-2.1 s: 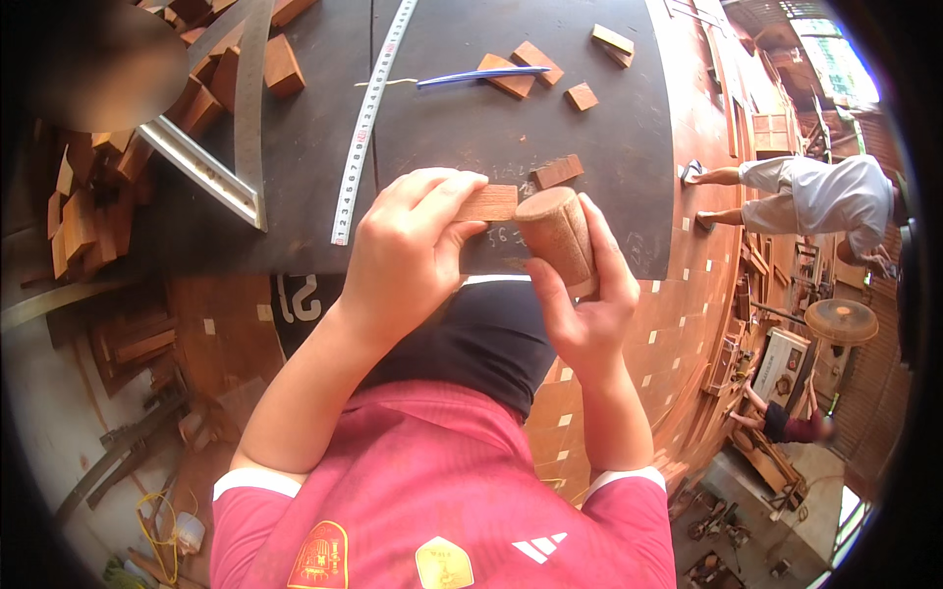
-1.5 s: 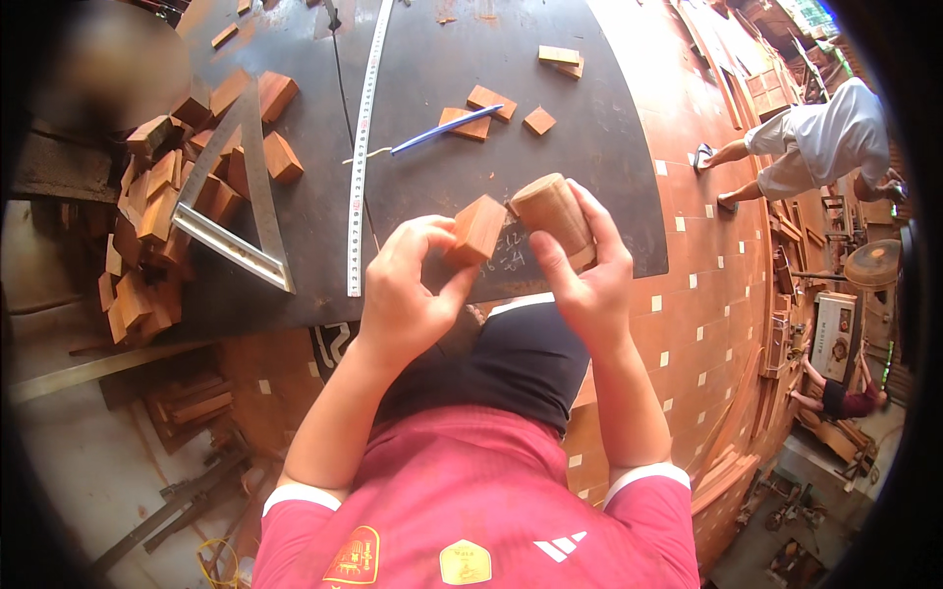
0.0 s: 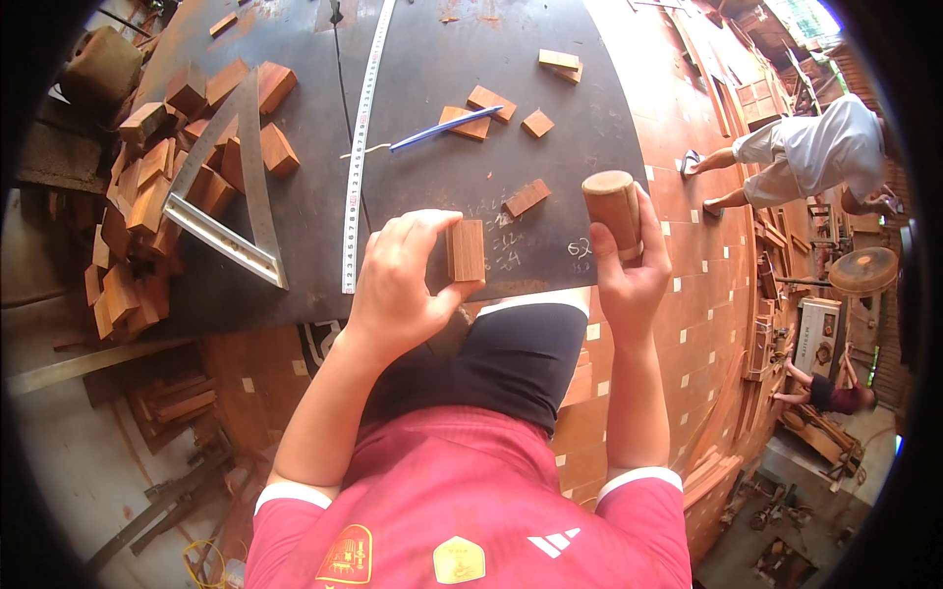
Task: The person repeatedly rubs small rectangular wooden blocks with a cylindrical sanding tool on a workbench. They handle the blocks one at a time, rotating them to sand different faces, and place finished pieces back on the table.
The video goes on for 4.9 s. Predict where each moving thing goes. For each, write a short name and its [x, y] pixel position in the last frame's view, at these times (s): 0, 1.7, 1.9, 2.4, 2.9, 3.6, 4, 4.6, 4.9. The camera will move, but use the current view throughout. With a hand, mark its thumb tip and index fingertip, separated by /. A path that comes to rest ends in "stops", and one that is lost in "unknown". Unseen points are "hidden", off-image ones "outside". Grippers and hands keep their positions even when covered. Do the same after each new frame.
small rectangular wooden block: [466, 250] [471, 267] [473, 259] [450, 262] [436, 249] [464, 250] [469, 250] [459, 253] [458, 254]
cylindrical sanding tool: [614, 215] [560, 242] [565, 253] [526, 253] [505, 257] [500, 275] [503, 280] [502, 248] [501, 239]
left hand: [470, 281]/[454, 214] [467, 298]/[462, 234] [468, 294]/[460, 224] [463, 284]/[452, 208] [436, 285]/[419, 220] [465, 286]/[454, 220] stops
right hand: [590, 227]/[626, 187] [537, 262]/[572, 208] [545, 275]/[582, 221] [502, 279]/[547, 219] [485, 282]/[523, 219] [494, 302]/[513, 237] [493, 297]/[518, 238] [489, 280]/[522, 219] [487, 269]/[522, 207]

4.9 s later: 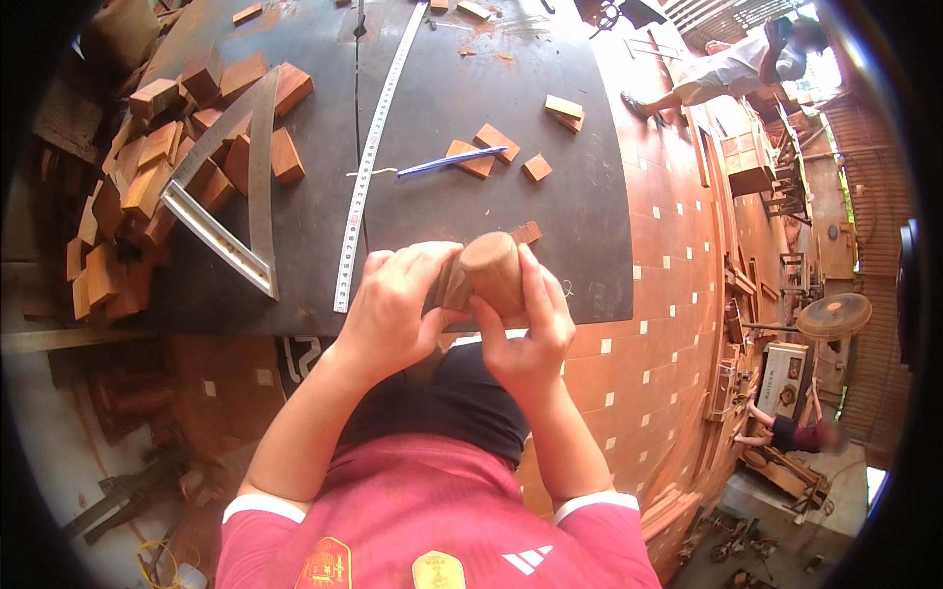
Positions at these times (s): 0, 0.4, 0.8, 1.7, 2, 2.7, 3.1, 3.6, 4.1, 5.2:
small rectangular wooden block: [451, 284] [454, 283] [451, 279] [446, 282] [454, 280] [445, 286] [456, 286] [462, 311] [463, 285] [440, 298]
cylindrical sanding tool: [495, 274] [495, 274] [491, 295] [489, 296] [492, 313] [499, 284] [512, 282] [519, 310] [528, 269] [474, 313]
left hand: [450, 313]/[455, 251] [449, 310]/[456, 250] [454, 314]/[454, 251] [443, 313]/[451, 248] [451, 314]/[451, 250] [436, 301]/[428, 248] [451, 316]/[446, 256] [442, 329]/[458, 290] [451, 319]/[444, 281] [455, 333]/[451, 268]
right hand: [477, 301]/[520, 246] [475, 303]/[522, 250] [470, 321]/[519, 269] [471, 319]/[520, 264] [466, 339]/[519, 284] [473, 308]/[520, 257] [486, 304]/[537, 254] [492, 334]/[543, 278] [509, 292]/[550, 241] [477, 340]/[477, 283]

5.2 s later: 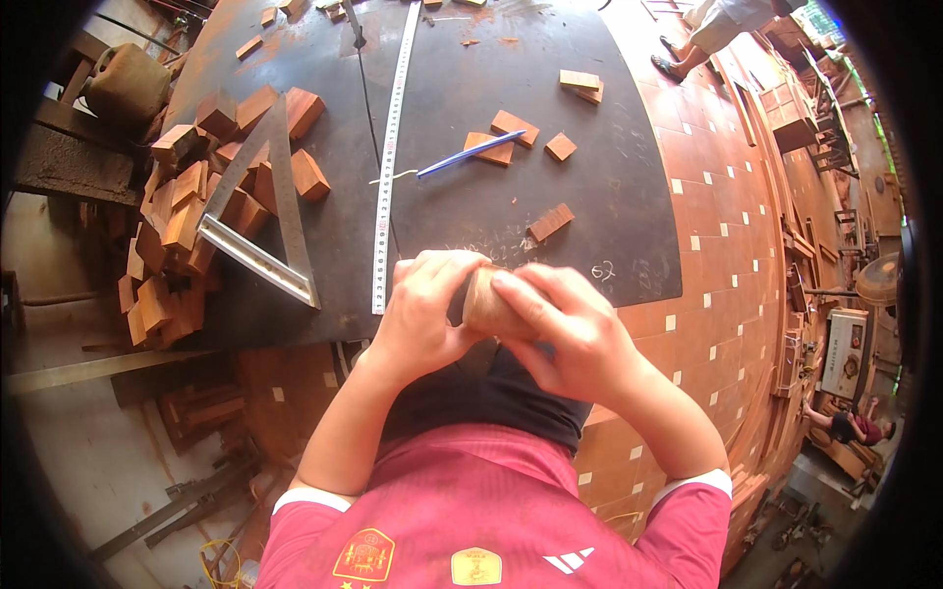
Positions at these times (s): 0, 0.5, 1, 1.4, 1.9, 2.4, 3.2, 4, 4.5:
small rectangular wooden block: [474, 292] [474, 303] [486, 279] [476, 308] [479, 302] [481, 295] [618, 383] [506, 298] [488, 289]
cylindrical sanding tool: [501, 305] [497, 283] [492, 314] [495, 285] [489, 299] [615, 270] [658, 394] [645, 332] [601, 293]
left hand: [493, 325]/[481, 261] [493, 328]/[481, 262] [491, 318]/[482, 262] [494, 326]/[482, 263] [497, 327]/[481, 266] [490, 333]/[477, 262] [613, 413]/[619, 368] [515, 341]/[520, 265] [498, 327]/[483, 251]
right hand: [510, 331]/[497, 275] [510, 317]/[494, 258] [504, 337]/[486, 285] [511, 315]/[493, 254] [504, 327]/[490, 270] [605, 295]/[631, 240] [642, 400]/[679, 381] [625, 346]/[668, 311] [581, 315]/[619, 264]

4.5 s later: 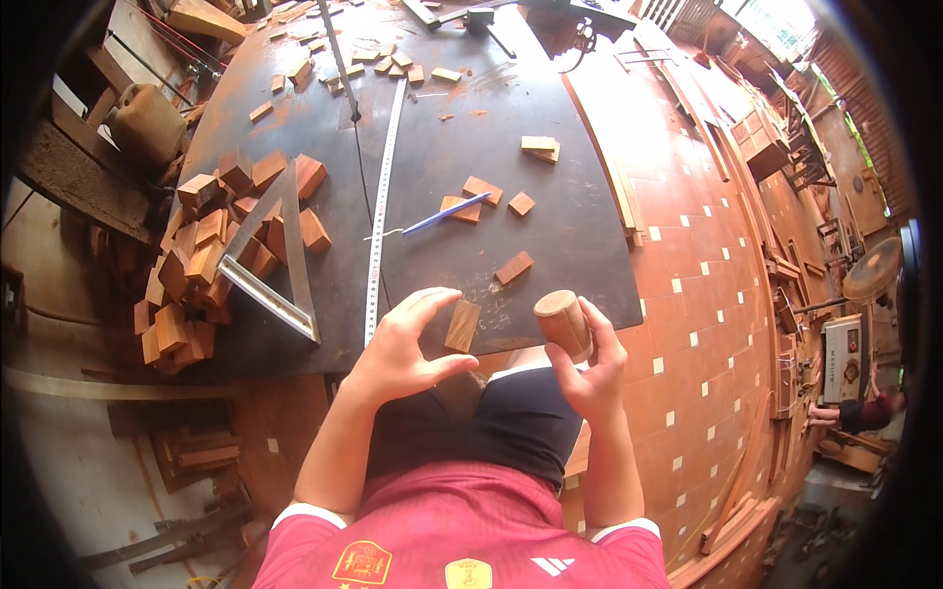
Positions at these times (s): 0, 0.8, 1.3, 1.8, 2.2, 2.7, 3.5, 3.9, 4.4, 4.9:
cylindrical sanding tool: [563, 325] [547, 337] [479, 345] [497, 316] [496, 342] [508, 315] [492, 307] [482, 318] [485, 300] [491, 291]
left hand: [472, 358]/[457, 294] [476, 349]/[450, 302] [468, 346]/[451, 325] [475, 349]/[459, 324] stops
right hand: [547, 346]/[577, 299] [530, 360]/[559, 306] [490, 364]/[477, 307] [504, 344]/[490, 285] [507, 354]/[493, 301] [513, 339]/[501, 286] [500, 336]/[482, 279] [494, 343]/[477, 285] [493, 331]/[473, 275] [501, 314]/[482, 260]

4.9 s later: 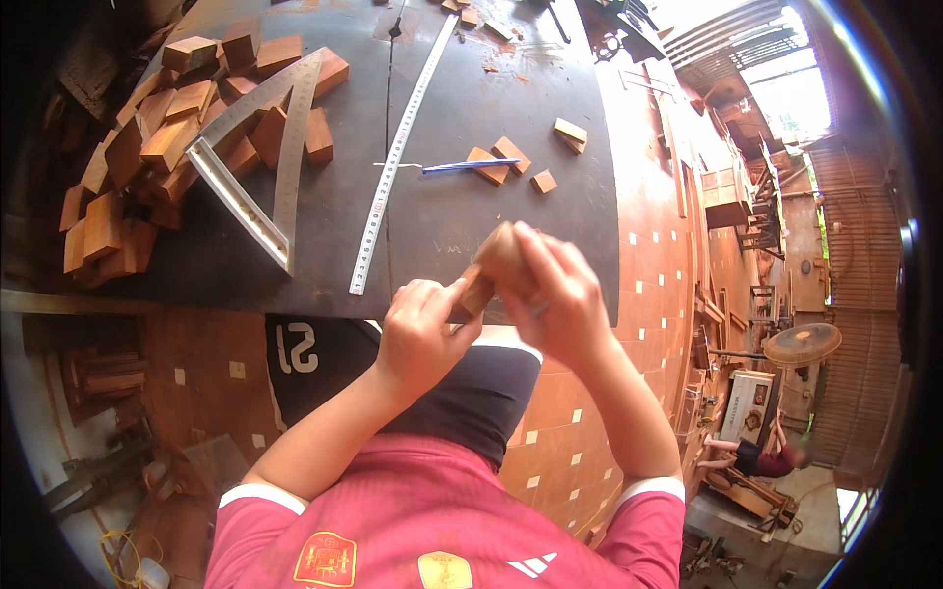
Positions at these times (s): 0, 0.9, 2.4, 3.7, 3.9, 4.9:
small rectangular wooden block: [473, 293] [461, 301] [467, 299] [474, 284] [470, 287] [447, 254]
cylindrical sanding tool: [510, 262] [499, 286] [507, 276] [580, 291] [576, 313] [564, 332]
left hand: [469, 310]/[465, 283] [466, 314]/[464, 283] [467, 313]/[463, 285] [459, 312]/[462, 269] [455, 310]/[477, 277] [427, 282]/[422, 243]
right hand: [508, 288]/[516, 228] [493, 314]/[511, 253] [499, 304]/[518, 247] [559, 306]/[592, 265] [558, 328]/[593, 288] [546, 344]/[570, 308]

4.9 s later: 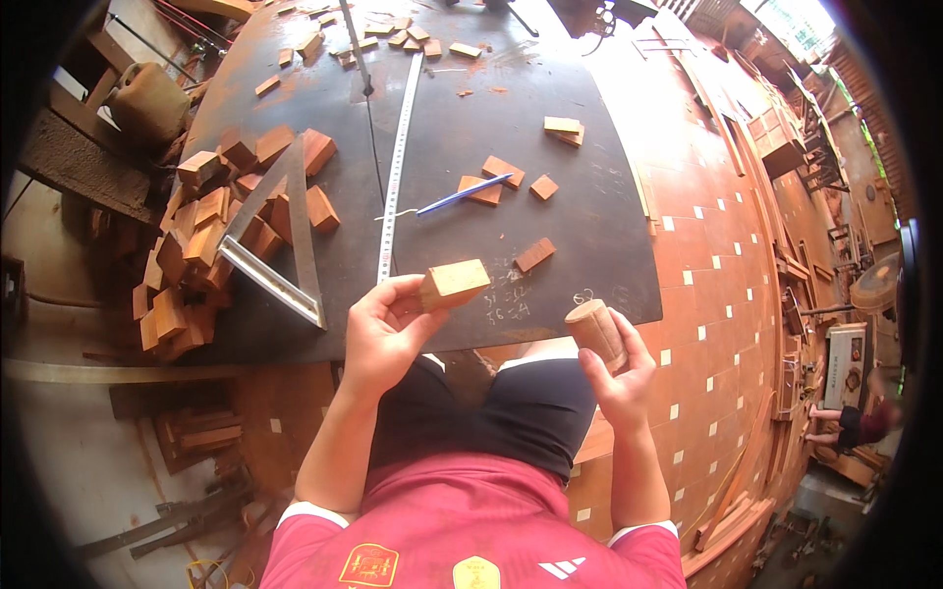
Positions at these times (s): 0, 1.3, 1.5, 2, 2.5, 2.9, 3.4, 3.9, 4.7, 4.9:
small rectangular wooden block: [455, 284] [476, 313] [481, 312] [482, 310] [484, 311] [483, 313] [483, 311] [481, 309] [453, 312] [442, 307]
cylindrical sanding tool: [597, 336] [533, 341] [538, 344] [533, 321] [530, 317] [528, 325] [561, 337] [564, 350] [542, 347] [521, 342]
left hand: [441, 313]/[430, 280] [486, 340]/[468, 288] [488, 338]/[471, 287] [489, 334]/[471, 286] [489, 335]/[473, 286] [489, 337]/[474, 285] [489, 337]/[471, 283] [489, 335]/[473, 279] [446, 331]/[442, 300] [438, 333]/[423, 299]
right hand: [577, 352]/[601, 309] [516, 354]/[545, 306] [522, 358]/[550, 312] [518, 333]/[551, 287] [513, 328]/[543, 278] [511, 334]/[540, 283] [556, 347]/[558, 317] [586, 345]/[553, 330] [522, 361]/[551, 317] [499, 360]/[532, 310]

